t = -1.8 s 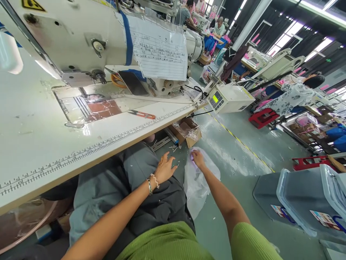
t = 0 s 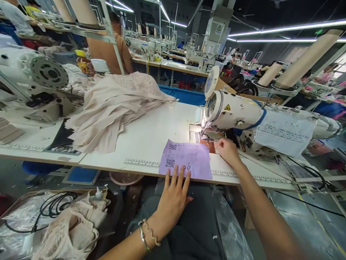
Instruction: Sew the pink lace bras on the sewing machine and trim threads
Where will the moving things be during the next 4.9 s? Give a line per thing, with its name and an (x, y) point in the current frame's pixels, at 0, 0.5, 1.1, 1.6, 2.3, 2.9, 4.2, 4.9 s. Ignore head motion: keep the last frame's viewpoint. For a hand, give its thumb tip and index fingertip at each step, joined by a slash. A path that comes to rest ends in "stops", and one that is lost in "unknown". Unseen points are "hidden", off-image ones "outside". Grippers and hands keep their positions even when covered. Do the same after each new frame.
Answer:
purple paper ticket with QR codes: (185, 160) (183, 158) (189, 156) (194, 154) stops
black smartphone: (232, 137) (229, 134) (231, 149) (185, 154) (181, 158) stops
left hand: (191, 195)/(190, 172) (187, 190)/(190, 170) (195, 172)/(196, 166) (175, 151)/(186, 151) (170, 151)/(184, 155) (170, 151)/(185, 155) (171, 151)/(184, 153) (171, 152)/(182, 151)
right hand: (215, 143)/(220, 147) (219, 136)/(231, 133) (225, 154)/(238, 144) (178, 167)/(195, 146) (187, 170)/(194, 154) (187, 187)/(182, 164) (195, 171)/(190, 147) (195, 171)/(187, 148)

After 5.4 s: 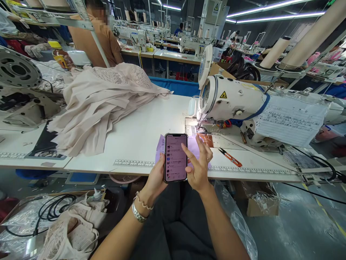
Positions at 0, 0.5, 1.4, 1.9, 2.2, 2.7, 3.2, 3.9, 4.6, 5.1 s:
right hand: (188, 170)/(182, 144) (189, 168)/(183, 143) (168, 162)/(168, 138) (182, 171)/(175, 145) (186, 176)/(175, 155) (190, 177)/(179, 156) (180, 175)/(190, 154) (183, 175)/(186, 157) (184, 183)/(176, 162) outside/(134, 252)

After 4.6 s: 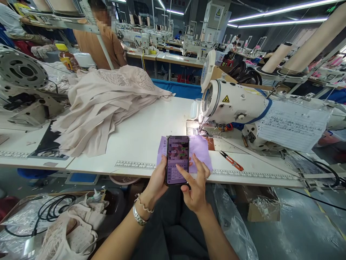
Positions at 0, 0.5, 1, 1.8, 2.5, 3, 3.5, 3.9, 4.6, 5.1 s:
right hand: (185, 186)/(177, 165) outside/(133, 256) outside (182, 195)/(180, 170) (183, 190)/(178, 167) (188, 182)/(185, 161) (185, 181)/(182, 157) (184, 180)/(182, 154) (178, 170)/(175, 144) (185, 178)/(186, 151)

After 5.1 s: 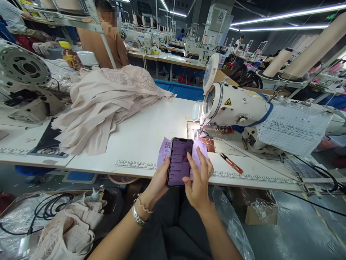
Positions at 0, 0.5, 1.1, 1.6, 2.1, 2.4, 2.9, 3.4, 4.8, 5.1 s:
black smartphone: (180, 162) (179, 162) (179, 161) (180, 162) (179, 161) (179, 162) (179, 162) (180, 162) (166, 182) (172, 168)
left hand: (170, 154)/(181, 155) (169, 153)/(183, 154) (169, 153)/(181, 156) (169, 155)/(181, 156) (169, 154)/(183, 156) (168, 154)/(181, 156) (169, 154)/(181, 155) (169, 153)/(180, 154) (151, 166)/(177, 172) (161, 155)/(182, 158)
right hand: (185, 179)/(187, 153) (185, 177)/(196, 160) (181, 189)/(177, 168) (179, 190)/(174, 167) (185, 184)/(185, 161) (180, 189)/(175, 166) (185, 181)/(185, 156) (191, 168)/(189, 149) (186, 155)/(181, 145) (188, 156)/(182, 145)

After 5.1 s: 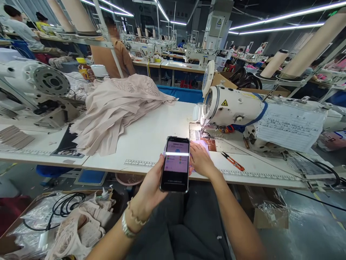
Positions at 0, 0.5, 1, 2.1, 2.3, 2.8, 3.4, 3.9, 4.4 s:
black smartphone: (176, 165) (181, 156) (184, 157) (181, 156) (182, 156) (185, 158) (182, 156) (183, 157) (186, 158)
left hand: (165, 153)/(184, 156) (172, 148)/(186, 147) (174, 149)/(186, 149) (171, 148)/(183, 149) (172, 148)/(183, 148) (177, 150)/(187, 154) (171, 148)/(182, 148) (174, 148)/(186, 151) (178, 150)/(189, 156)
right hand: (190, 156)/(184, 145) (198, 147)/(192, 146) (194, 152)/(190, 154) (182, 171)/(189, 148) (185, 167)/(189, 149) (189, 159)/(188, 157) (181, 171)/(188, 148) (186, 162)/(187, 154) (185, 161)/(188, 156)

